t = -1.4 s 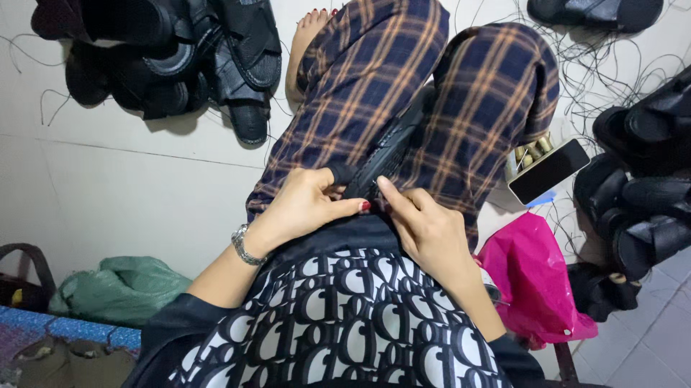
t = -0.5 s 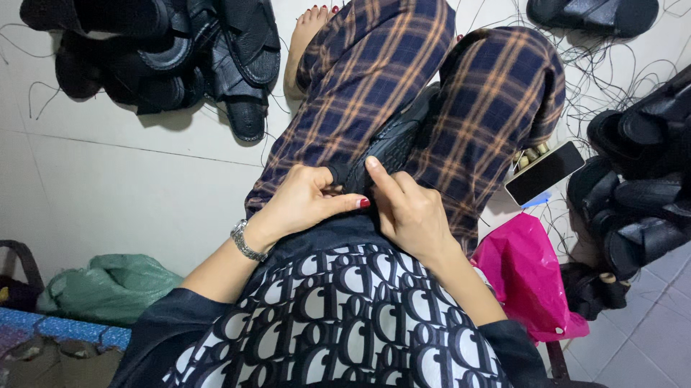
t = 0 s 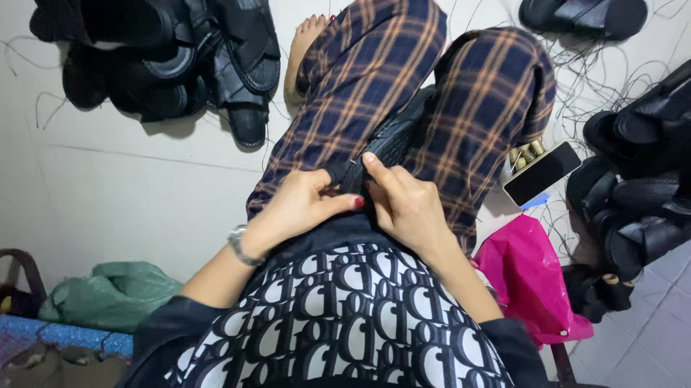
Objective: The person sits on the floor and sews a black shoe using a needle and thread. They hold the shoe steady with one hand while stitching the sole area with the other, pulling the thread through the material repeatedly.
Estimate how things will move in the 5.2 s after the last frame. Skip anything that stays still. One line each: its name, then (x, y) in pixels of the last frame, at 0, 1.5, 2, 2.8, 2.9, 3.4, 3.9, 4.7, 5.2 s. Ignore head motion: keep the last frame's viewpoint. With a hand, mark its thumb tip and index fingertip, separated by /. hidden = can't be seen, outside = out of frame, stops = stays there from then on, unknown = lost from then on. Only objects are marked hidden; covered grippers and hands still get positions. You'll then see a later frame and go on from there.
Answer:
wooden-handled stitching awl: (367, 176) (383, 179) (381, 182) (382, 181) (382, 181) (381, 180) (381, 180) (378, 183) (378, 187)
left hand: (354, 199)/(343, 191) (346, 195)/(343, 183) (342, 186)/(333, 177) (363, 191)/(371, 184) (363, 188)/(369, 183) (355, 169)/(354, 160) (348, 164)/(346, 154) (347, 179)/(353, 178) (362, 191)/(357, 181)
right hand: (377, 186)/(365, 159) (381, 192)/(374, 157) (379, 195)/(373, 158) (377, 193)/(375, 159) (375, 192)/(371, 154) (375, 194)/(370, 155) (378, 190)/(369, 153) (375, 193)/(371, 156) (377, 201)/(376, 164)

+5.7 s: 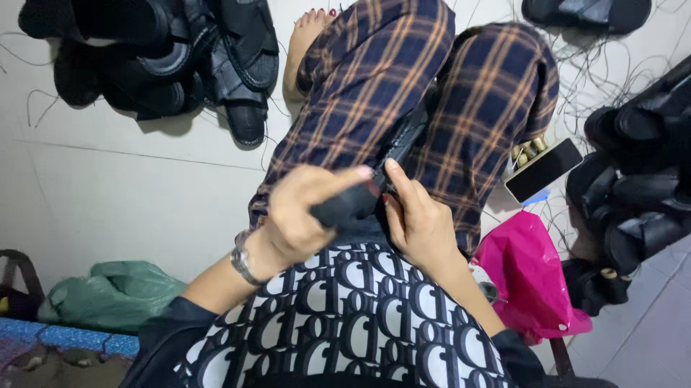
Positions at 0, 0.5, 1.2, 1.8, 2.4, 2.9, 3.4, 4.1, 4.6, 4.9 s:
left hand: (356, 184)/(346, 180) (351, 182)/(337, 184) (365, 202)/(371, 191) (372, 183)/(373, 177) (361, 175)/(351, 158) (360, 171)/(354, 162) (362, 173)/(352, 162) (354, 173)/(348, 166) (355, 180)/(354, 185) (373, 200)/(364, 188)

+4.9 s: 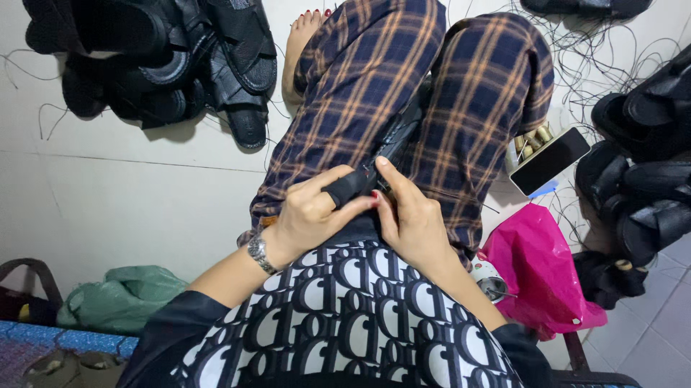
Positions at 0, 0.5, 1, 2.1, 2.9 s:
black sandal: (396, 140) (384, 159) (391, 155) (443, 156) (428, 98)
wooden-handled stitching awl: (383, 185) hidden hidden (531, 225) (442, 219)
left hand: (369, 197)/(361, 186) (358, 191)/(342, 175) (377, 196)/(361, 171) (370, 195)/(361, 166) (452, 113)/(429, 61)
right hand: (376, 196)/(375, 162) (488, 257)/(496, 218) (415, 197)/(413, 193) (492, 218)/(529, 195) (413, 201)/(449, 193)

